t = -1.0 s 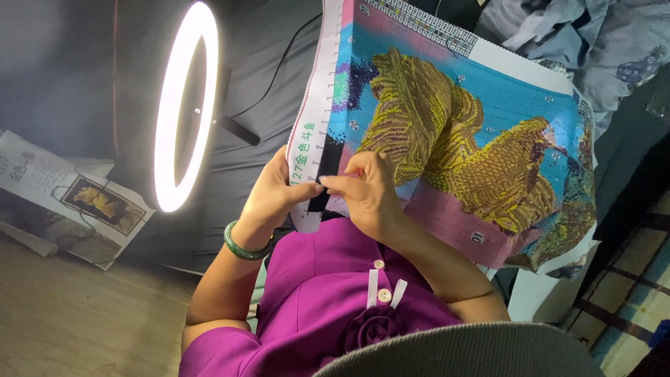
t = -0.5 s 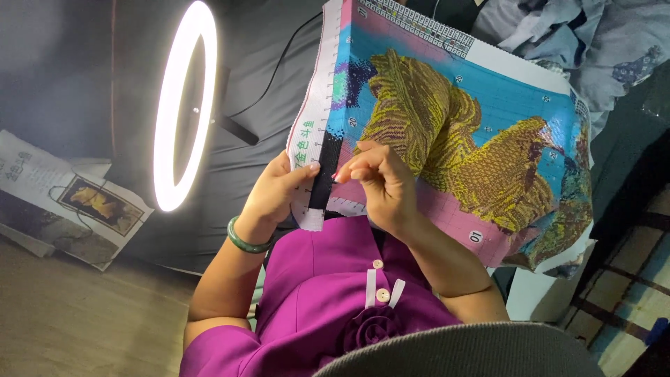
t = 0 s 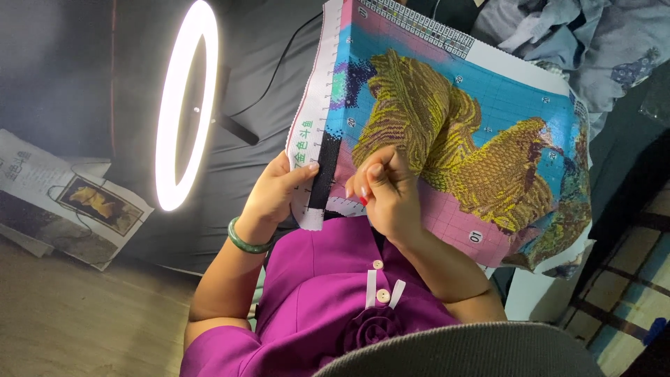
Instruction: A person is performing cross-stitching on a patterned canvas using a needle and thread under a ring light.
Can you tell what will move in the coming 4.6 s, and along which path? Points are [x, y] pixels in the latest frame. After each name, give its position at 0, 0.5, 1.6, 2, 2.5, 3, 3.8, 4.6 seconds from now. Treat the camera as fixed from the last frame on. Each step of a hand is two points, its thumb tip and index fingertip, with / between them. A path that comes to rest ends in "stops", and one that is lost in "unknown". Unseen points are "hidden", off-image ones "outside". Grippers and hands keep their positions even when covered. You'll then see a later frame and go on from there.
needle with dark thread: [345, 195] [343, 216] [331, 157] [324, 163] [317, 172] [311, 177] [297, 167] [308, 172]
left hand: [324, 164]/[319, 151] [327, 168]/[322, 158] [302, 167]/[296, 156] [307, 177]/[307, 170] [316, 180]/[308, 175] [302, 182]/[302, 193] [273, 190]/[293, 202] [308, 183]/[303, 163]
right hand: [375, 162]/[366, 176] [365, 192]/[360, 206] [344, 144]/[340, 151] [330, 156]/[329, 161] [321, 168]/[324, 171] [317, 170]/[319, 174] [303, 160]/[308, 175] [312, 168]/[315, 172]

